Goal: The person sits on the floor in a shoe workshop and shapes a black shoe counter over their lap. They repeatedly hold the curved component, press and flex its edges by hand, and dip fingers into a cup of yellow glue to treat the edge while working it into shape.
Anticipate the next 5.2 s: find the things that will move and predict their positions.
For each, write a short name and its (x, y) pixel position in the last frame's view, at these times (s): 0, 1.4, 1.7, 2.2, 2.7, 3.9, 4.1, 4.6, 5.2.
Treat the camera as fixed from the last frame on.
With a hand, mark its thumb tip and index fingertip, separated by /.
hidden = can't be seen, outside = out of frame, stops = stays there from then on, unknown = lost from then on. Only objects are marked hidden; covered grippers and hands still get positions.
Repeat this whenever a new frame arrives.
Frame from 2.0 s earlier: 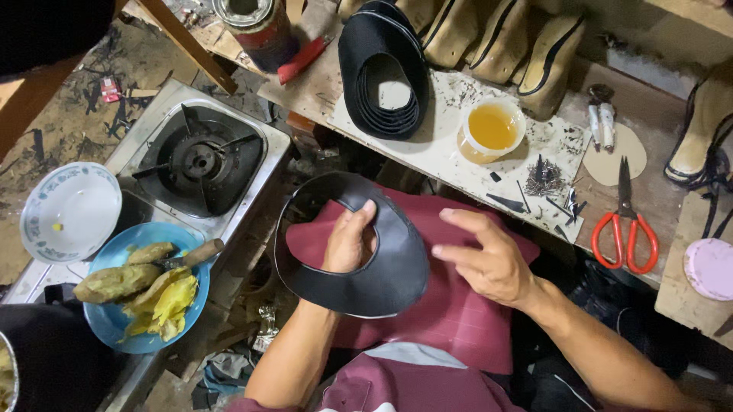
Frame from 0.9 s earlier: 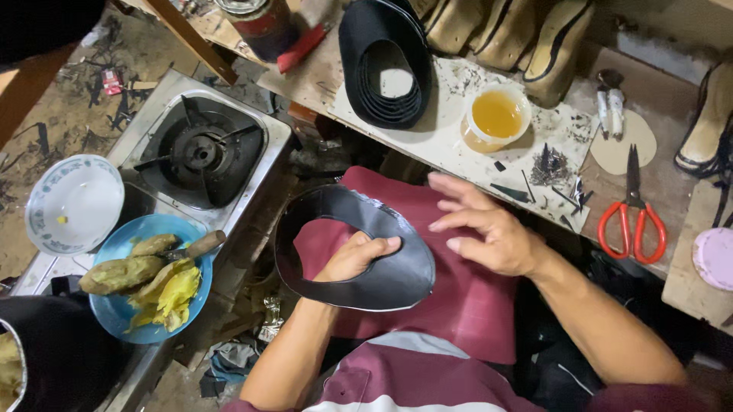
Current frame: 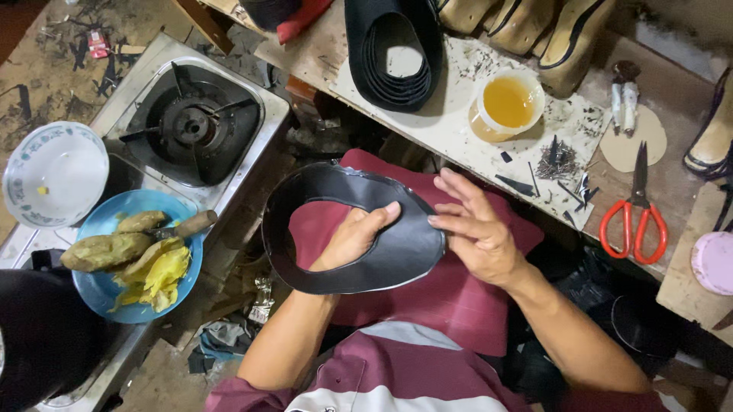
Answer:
black curved shoe upper: (369, 235) (369, 238) (381, 241) (390, 250) (386, 233) (372, 199) (382, 202) (389, 205) (344, 185)
left hand: (391, 207)/(405, 217) (380, 210)/(380, 217) (384, 213)/(399, 208) (399, 221)/(415, 211) (386, 199)/(400, 210) (400, 199)/(410, 197) (399, 190)/(399, 198) (414, 221)/(426, 215) (385, 173)/(390, 168)
right hand: (448, 237)/(433, 226) (499, 139)/(513, 126) (440, 222)/(433, 196) (447, 220)/(421, 206) (443, 238)/(428, 214) (441, 244)/(423, 239) (433, 259)/(417, 258) (452, 226)/(435, 216) (404, 269)/(458, 195)

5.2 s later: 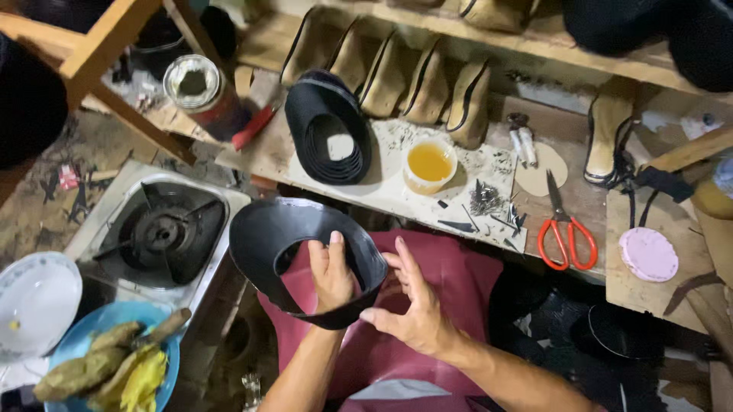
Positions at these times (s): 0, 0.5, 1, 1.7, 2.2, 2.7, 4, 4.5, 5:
black curved shoe upper: (304, 254) (357, 102) outside hidden hidden hidden hidden hidden hidden
black curved shoe upper: hidden hidden hidden hidden (313, 236) (339, 312) (362, 302) (332, 288) (348, 275)
left hand: (337, 236)/(341, 231) (365, 272)/(370, 265) (349, 290)/(353, 280) (356, 207)/(343, 177) (344, 242)/(344, 235) (370, 277)/(367, 274) (357, 296)/(355, 266) (353, 285)/(355, 254) (367, 282)/(371, 252)
right hand: (370, 318)/(400, 241) (409, 188)/(463, 118) outside (409, 266)/(410, 237) (419, 260)/(417, 238) (400, 266)/(398, 242) (416, 196)/(428, 168) (422, 217)/(427, 208) (415, 263)/(383, 261)

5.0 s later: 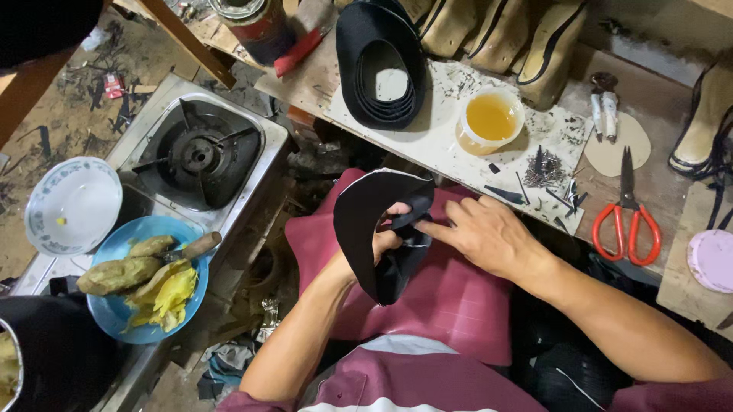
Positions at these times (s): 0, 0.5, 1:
black curved shoe upper: (380, 232) (385, 244) (384, 249)
left hand: (399, 243)/(409, 212) (397, 240)/(409, 207) (387, 237)/(384, 204)
right hand: (455, 232)/(421, 225) (455, 249)/(418, 235) (482, 150)/(494, 118)

